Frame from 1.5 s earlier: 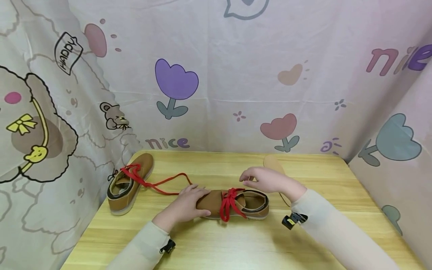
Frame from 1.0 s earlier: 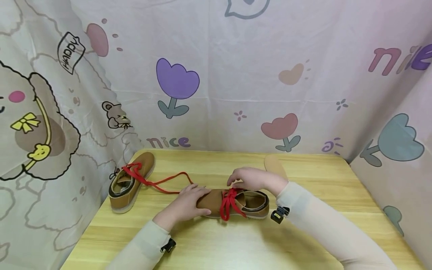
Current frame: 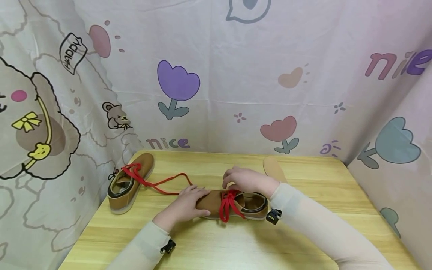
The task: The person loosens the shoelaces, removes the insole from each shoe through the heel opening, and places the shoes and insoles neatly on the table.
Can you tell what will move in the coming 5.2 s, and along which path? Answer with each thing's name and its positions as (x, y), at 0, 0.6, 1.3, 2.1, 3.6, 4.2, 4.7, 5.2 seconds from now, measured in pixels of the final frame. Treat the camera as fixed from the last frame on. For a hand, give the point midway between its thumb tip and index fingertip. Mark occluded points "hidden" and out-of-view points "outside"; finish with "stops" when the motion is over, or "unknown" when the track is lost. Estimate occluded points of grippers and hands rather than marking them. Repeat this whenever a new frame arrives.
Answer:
red shoelace: (229, 202) (229, 198) (231, 198) (229, 201) (231, 193) (230, 199) (228, 197) (228, 196)
right hand: (223, 192) (226, 184) (236, 173) (224, 197) (231, 166) (225, 190) (225, 201) (227, 198)

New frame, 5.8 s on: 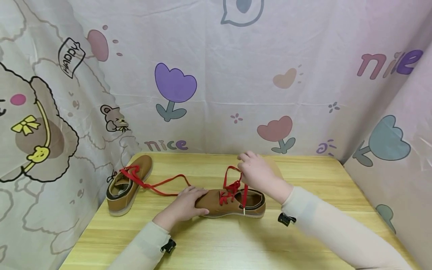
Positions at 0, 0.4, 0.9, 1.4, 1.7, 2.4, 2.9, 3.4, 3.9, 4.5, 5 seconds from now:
right hand: (239, 173) (254, 147) (255, 149) (242, 173) (240, 182) (239, 189) (244, 161) (247, 151) (249, 147) (252, 144) (245, 155)

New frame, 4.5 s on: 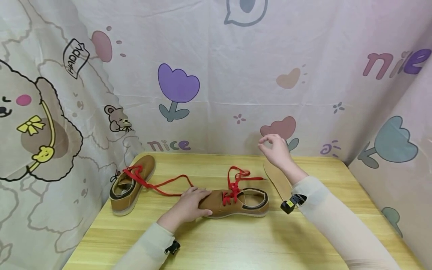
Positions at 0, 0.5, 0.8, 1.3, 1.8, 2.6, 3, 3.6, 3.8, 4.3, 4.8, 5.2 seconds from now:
red shoelace: (236, 185) (236, 185) (236, 185) (235, 187) (231, 189) (231, 189) (232, 187) (241, 180) (243, 178) (241, 187) stops
right hand: (255, 144) (248, 156) (240, 166) (230, 187) (231, 197) (231, 188) (235, 177) (252, 147) (259, 139) (268, 141) (258, 156) (248, 171)

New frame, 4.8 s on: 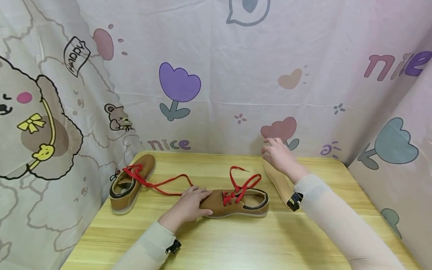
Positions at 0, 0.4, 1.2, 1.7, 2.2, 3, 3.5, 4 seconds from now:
right hand: (259, 156) (248, 171) (242, 185) (245, 187) (255, 159) (253, 161) (251, 177) (254, 193)

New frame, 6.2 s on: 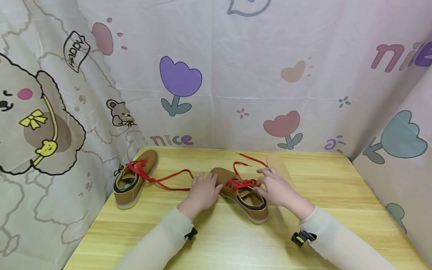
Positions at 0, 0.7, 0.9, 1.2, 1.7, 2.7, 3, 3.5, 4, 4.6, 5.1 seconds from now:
red shoelace: (243, 181) (243, 181) (243, 181) (243, 181) (243, 181) (237, 177) (239, 178) (238, 176) stops
left hand: (216, 181) (227, 190) (227, 189) (227, 183) (226, 179) (220, 186) (217, 187) (223, 184) (221, 176) (213, 178) (215, 180)
right hand: (252, 191) (249, 193) (249, 194) (247, 196) (245, 197) (249, 191) (251, 190) (243, 187) (241, 179) (248, 180) (248, 180)

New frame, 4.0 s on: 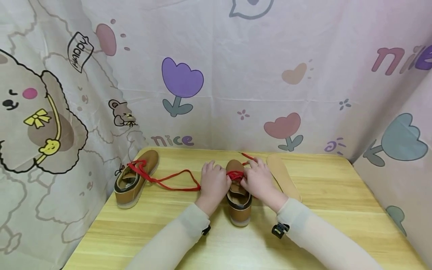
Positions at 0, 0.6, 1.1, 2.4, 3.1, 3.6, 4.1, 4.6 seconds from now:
left hand: (221, 177) (214, 179) (216, 180) (218, 174) (224, 162) (228, 165) (225, 167) (224, 165)
right hand: (241, 180) (248, 180) (248, 181) (246, 186) (246, 194) (246, 194) (250, 193) (251, 195)

